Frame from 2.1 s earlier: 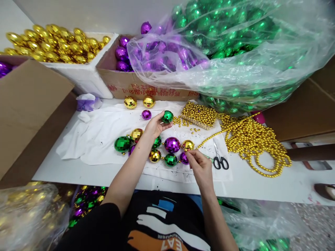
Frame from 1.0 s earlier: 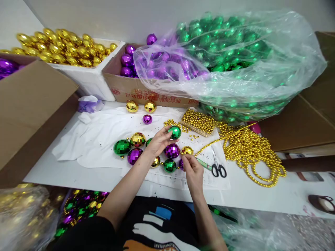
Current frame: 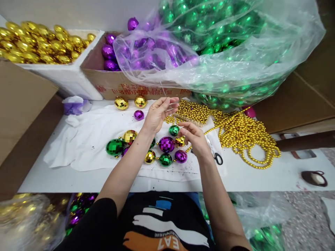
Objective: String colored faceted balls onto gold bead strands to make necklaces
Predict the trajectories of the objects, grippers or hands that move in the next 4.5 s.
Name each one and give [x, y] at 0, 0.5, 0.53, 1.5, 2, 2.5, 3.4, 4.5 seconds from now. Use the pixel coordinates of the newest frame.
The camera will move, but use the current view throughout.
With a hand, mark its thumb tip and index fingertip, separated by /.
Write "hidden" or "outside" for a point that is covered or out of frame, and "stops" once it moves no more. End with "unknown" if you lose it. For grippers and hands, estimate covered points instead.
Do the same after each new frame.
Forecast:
green faceted ball: [174, 130] [180, 132] [183, 132] hidden hidden hidden [193, 154] [193, 154]
purple faceted ball: [139, 115] [139, 115] [139, 115] [139, 115] [139, 115] [139, 116] [145, 115] [146, 123]
long thin threading needle: [165, 94] [195, 97] [199, 96] [182, 140] [177, 143] [171, 136] [167, 143] [162, 143]
left hand: [172, 98]/[173, 102] [170, 114]/[171, 114] [169, 118]/[169, 118] [158, 114]/[159, 111] [162, 119]/[161, 117] [143, 109]/[139, 114] [144, 114]/[144, 112] [146, 124]/[145, 117]
right hand: [181, 127]/[179, 125] [197, 114]/[198, 119] [201, 113]/[202, 118] [186, 143]/[184, 144] [183, 142]/[181, 144] [178, 143]/[177, 146] [172, 149]/[171, 152] [166, 150]/[164, 150]

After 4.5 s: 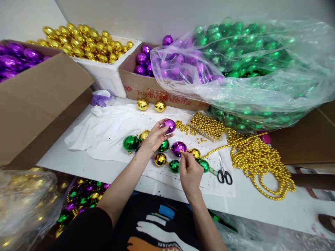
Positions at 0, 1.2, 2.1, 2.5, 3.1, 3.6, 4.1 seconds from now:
green faceted ball: [204, 166] hidden hidden hidden hidden hidden [189, 158]
purple faceted ball: [169, 126] [166, 122] [170, 129] [170, 129] [171, 128] [175, 124] [189, 147]
long thin threading needle: [180, 148] [183, 145] [183, 138] [180, 136] [178, 134] [180, 104] [181, 66]
left hand: [169, 126]/[167, 120] [166, 120]/[164, 121] [164, 123]/[170, 126] unknown
right hand: [182, 155]/[179, 155] [184, 149]/[182, 151] [190, 145]/[185, 136] [183, 138]/[179, 131] [182, 139]/[177, 132] [182, 132]/[179, 131] [183, 118]/[181, 119]

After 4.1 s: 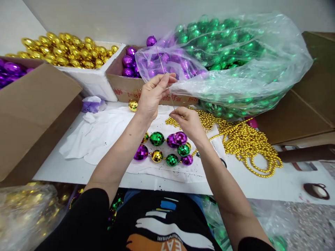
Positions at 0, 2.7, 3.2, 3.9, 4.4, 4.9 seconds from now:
green faceted ball: [183, 150] [24, 99] [107, 125] [114, 130] [153, 140] [153, 142]
purple faceted ball: [180, 139] outside [96, 107] [124, 125] [165, 140] [170, 144]
necklace of colored balls and gold beads: [157, 155] [129, 136] [139, 148] [141, 155] [148, 163] [148, 163]
right hand: [172, 113]/[170, 115] [218, 149]/[221, 151] [257, 128]/[253, 132] [246, 118]/[244, 126] [222, 105]/[228, 118] [269, 92]/[280, 111]

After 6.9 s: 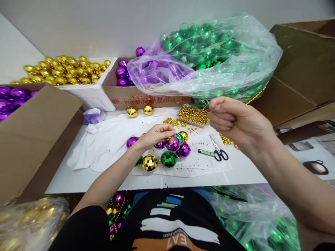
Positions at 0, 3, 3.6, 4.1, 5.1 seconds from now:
purple faceted ball: [160, 144] [162, 144] [161, 144] [146, 141] [167, 148]
necklace of colored balls and gold beads: [150, 163] [174, 149] [164, 157] [145, 168] [156, 171]
left hand: [178, 132]/[174, 137] [172, 139]/[168, 144] [173, 132]/[170, 136] [154, 120]/[152, 122] [184, 128]/[180, 131]
right hand: [208, 111]/[209, 109] [265, 91]/[263, 92] outside [279, 22]/outside [195, 77]/[199, 81]

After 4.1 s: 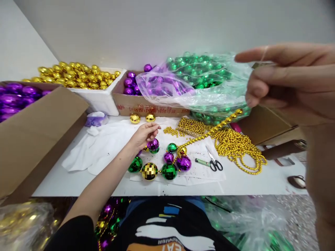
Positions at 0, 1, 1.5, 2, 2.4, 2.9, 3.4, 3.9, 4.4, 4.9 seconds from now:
purple faceted ball: [152, 144] [172, 151] [166, 140] [157, 142] [157, 145] [165, 138] [179, 146] [175, 150] [174, 148] [173, 149]
necklace of colored balls and gold beads: [154, 166] [163, 169] [160, 166] [157, 165] [158, 166] [164, 164] [170, 165] stops
black-handled scissors: [214, 161] [214, 161] [214, 161] [214, 161] [214, 161] [214, 161] [214, 161] [214, 160] [223, 170] [205, 149]
left hand: [161, 126]/[159, 128] [189, 134]/[184, 137] [180, 129]/[176, 132] [171, 137]/[167, 138] [168, 140]/[164, 141] [182, 124]/[177, 126] [195, 138]/[189, 140] [193, 143]/[187, 145] [186, 140]/[180, 142] [183, 142]/[178, 144]
right hand: [254, 73]/[242, 54] [201, 95]/[204, 99] [196, 122]/[200, 125] [223, 96]/[225, 95] [216, 104]/[220, 108] [188, 122]/[194, 127] [198, 123]/[197, 128] [216, 166]/[213, 162] [228, 174]/[218, 167] [209, 152]/[197, 149]

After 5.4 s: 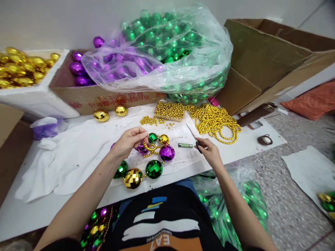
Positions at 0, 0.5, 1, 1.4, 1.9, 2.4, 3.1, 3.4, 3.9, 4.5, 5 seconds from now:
purple faceted ball: [141, 147] [140, 150] [136, 150] [136, 151] [138, 152] [137, 152] [138, 152] [138, 153] [139, 155] [139, 154] [139, 152]
necklace of colored balls and gold beads: [142, 166] [137, 169] [134, 168] [135, 169] [136, 170] [135, 170] [135, 169] stops
black-handled scissors: [197, 142] [192, 146] [182, 154] stops
right hand: [194, 144]/[193, 139] [178, 141]/[177, 143] [146, 142]/[149, 143] [150, 138]/[152, 142] [158, 130]/[159, 133] [149, 144]/[152, 149] [148, 136]/[151, 141] [152, 134]/[155, 138] [148, 134]/[151, 138] [148, 135]/[146, 131] [149, 136]/[148, 139]

